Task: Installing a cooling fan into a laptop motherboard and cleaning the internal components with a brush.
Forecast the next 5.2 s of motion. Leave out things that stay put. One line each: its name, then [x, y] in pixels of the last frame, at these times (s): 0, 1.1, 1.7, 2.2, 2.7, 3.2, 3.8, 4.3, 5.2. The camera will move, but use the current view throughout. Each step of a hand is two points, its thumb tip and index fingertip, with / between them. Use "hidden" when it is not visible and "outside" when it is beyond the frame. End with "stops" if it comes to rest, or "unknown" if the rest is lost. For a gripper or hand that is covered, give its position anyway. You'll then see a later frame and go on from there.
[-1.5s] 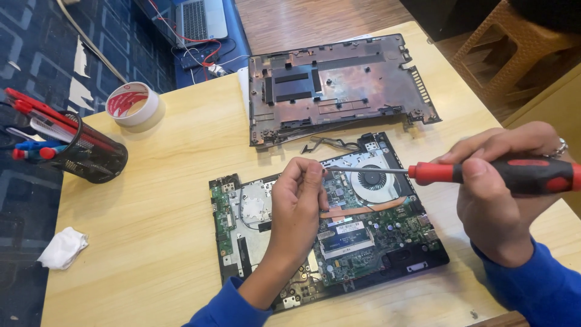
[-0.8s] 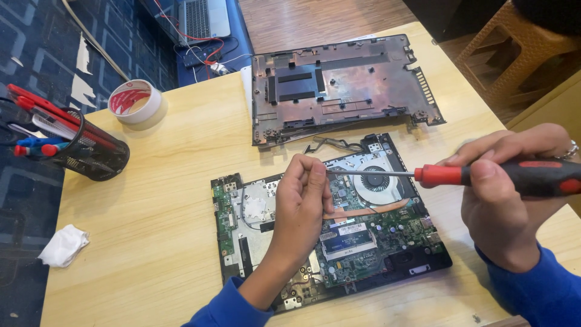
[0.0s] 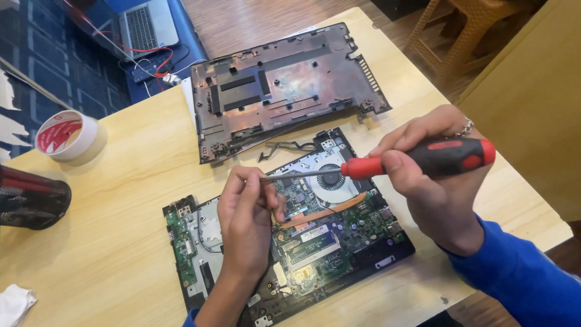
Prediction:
red and black screwdriver: [377, 166] [396, 164] [350, 172] [291, 166] [286, 172] [246, 204] [130, 212] [125, 216] [73, 289]
open laptop chassis with motherboard: [289, 238] [289, 238] [275, 246] [277, 247] [263, 249] [263, 255] [273, 245] stops
left hand: [258, 177]/[267, 187] [220, 187]/[220, 196] [208, 206]/[209, 193] [166, 210]/[164, 214] [135, 215]/[151, 211] [160, 243]/[173, 242] [165, 271]/[172, 263] [169, 273]/[176, 269] [167, 285]/[148, 280]
right hand: [388, 156]/[401, 145] [417, 127]/[420, 135] [344, 125]/[359, 140] [289, 127]/[305, 140] [289, 134]/[301, 149] [240, 166]/[255, 174] [87, 197]/[123, 200] [89, 218]/[121, 217] outside

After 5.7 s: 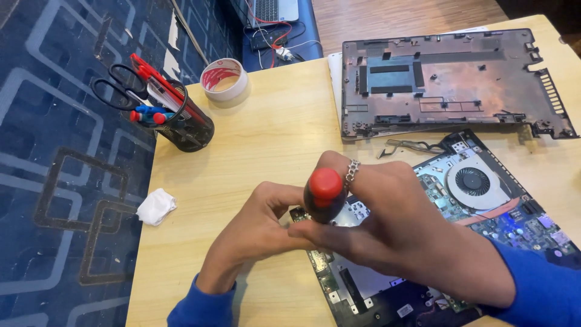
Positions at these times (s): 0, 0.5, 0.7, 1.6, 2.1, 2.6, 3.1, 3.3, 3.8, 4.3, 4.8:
red and black screwdriver: [322, 200] [311, 192] [320, 188] [311, 222] [313, 205] [274, 138] [279, 162] [282, 164] [269, 156] stops
left hand: [326, 233]/[327, 221] [321, 228]/[326, 220] [330, 230]/[323, 224] [320, 244]/[322, 233] [315, 238]/[297, 234] [267, 162]/[277, 159] [267, 181]/[262, 183] [270, 185]/[267, 181] [359, 223]/[343, 204] [378, 237]/[380, 238] [359, 221]/[363, 223]
right hand: [296, 234]/[328, 213] [302, 229]/[304, 213] [294, 222]/[328, 199] [317, 250]/[282, 209] [300, 244]/[335, 214] [461, 167]/[439, 141] outside outside outside outside outside

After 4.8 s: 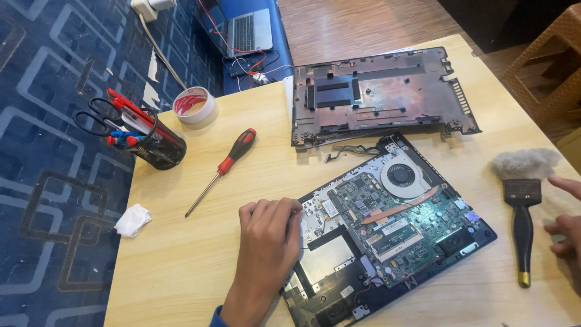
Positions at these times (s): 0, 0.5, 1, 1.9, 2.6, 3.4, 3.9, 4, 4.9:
black brush with fluffy gray bristles: [522, 204] [520, 205] [552, 212] [434, 167] [412, 149] [286, 165] [331, 152] [361, 155] [389, 165]
left hand: [298, 215]/[301, 216] [311, 214]/[307, 208] [315, 194]/[314, 191] [286, 180]/[289, 179] [232, 166]/[232, 157] [237, 174]/[250, 155] [237, 175]/[248, 152] [238, 174]/[248, 152] [242, 175]/[253, 154]
right hand: [557, 225]/[549, 223] [526, 215]/[521, 185] [530, 209]/[550, 199] [400, 182]/[400, 177] [374, 167]/[376, 161] [272, 179]/[267, 176] [302, 166]/[304, 152] [330, 165]/[336, 163] [361, 179]/[367, 182]

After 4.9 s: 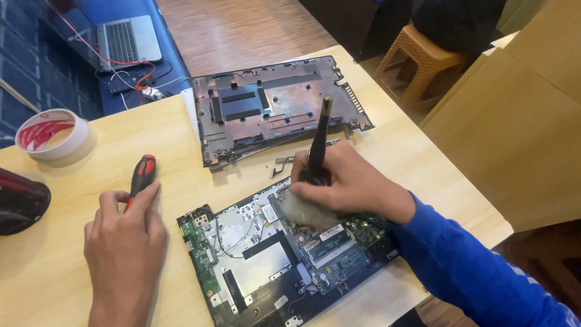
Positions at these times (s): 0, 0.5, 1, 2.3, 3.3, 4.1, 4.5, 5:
black brush with fluffy gray bristles: [315, 173] [325, 158] [325, 171] [328, 185] [369, 149] [367, 151] [389, 150] [378, 252]
left hand: [147, 214]/[157, 185] [146, 214]/[156, 183] [147, 197]/[141, 184] [149, 189]/[144, 180] stops
right hand: [290, 190]/[295, 193] [308, 168]/[310, 174] [311, 181]/[306, 183] [323, 189]/[325, 196] [352, 153]/[348, 159] [351, 152]/[349, 157] [361, 152]/[357, 155] [350, 243]/[348, 250]

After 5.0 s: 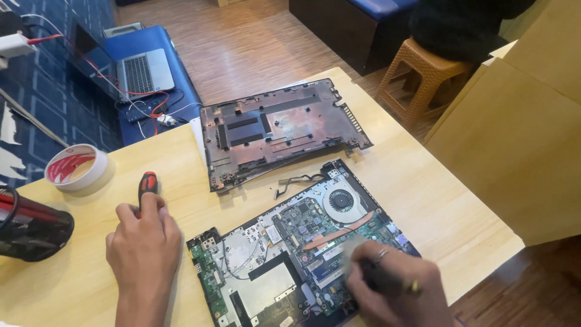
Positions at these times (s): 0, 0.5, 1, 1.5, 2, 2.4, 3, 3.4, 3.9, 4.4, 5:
black brush with fluffy gray bristles: [379, 274] [456, 243] outside [372, 306] [458, 248] outside [274, 276] [292, 202] [288, 238] [309, 190] [312, 178]
left hand: [164, 214]/[158, 207] [163, 213]/[159, 208] [164, 214]/[159, 208] [163, 213]/[159, 209] [164, 213]/[158, 208] [164, 213]/[158, 208] [163, 228]/[164, 214] [178, 222]/[164, 222] [203, 217]/[197, 233] [202, 216]/[194, 236] [201, 217]/[193, 237]
right hand: [352, 265]/[350, 272] [413, 239]/[417, 237] outside/[297, 324] [354, 295]/[346, 294] [415, 237]/[418, 231] outside [240, 314]/[257, 315] [256, 207]/[272, 226] [261, 249]/[285, 266] [273, 201]/[296, 221] [276, 185]/[285, 194]

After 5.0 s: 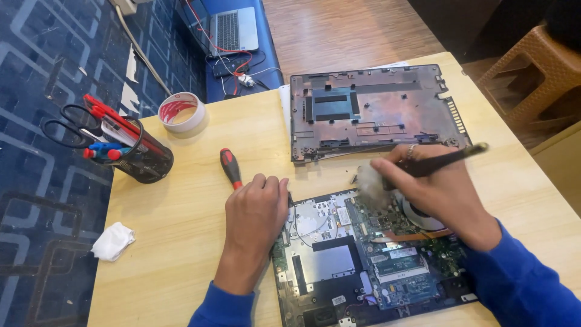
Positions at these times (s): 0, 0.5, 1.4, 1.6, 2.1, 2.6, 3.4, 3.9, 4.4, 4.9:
black brush with fluffy gray bristles: [413, 170] [386, 217] [384, 248] [362, 282] [470, 285] [468, 295] [529, 257] [531, 256] [463, 275] [491, 164]
left hand: [283, 180]/[273, 197] [287, 181]/[275, 199] [288, 180]/[277, 197] [288, 179]/[278, 196] [320, 187]/[309, 185] [398, 322]/[392, 217] [401, 317]/[392, 221] [402, 315]/[394, 220] stops
right hand: [371, 168]/[376, 179] [340, 232]/[359, 249] [345, 270]/[371, 280] [323, 302]/[323, 299] [435, 293]/[424, 261] [443, 297]/[444, 270] [501, 258]/[508, 239] [496, 261]/[496, 245] [443, 279]/[436, 260] [467, 178]/[471, 159]

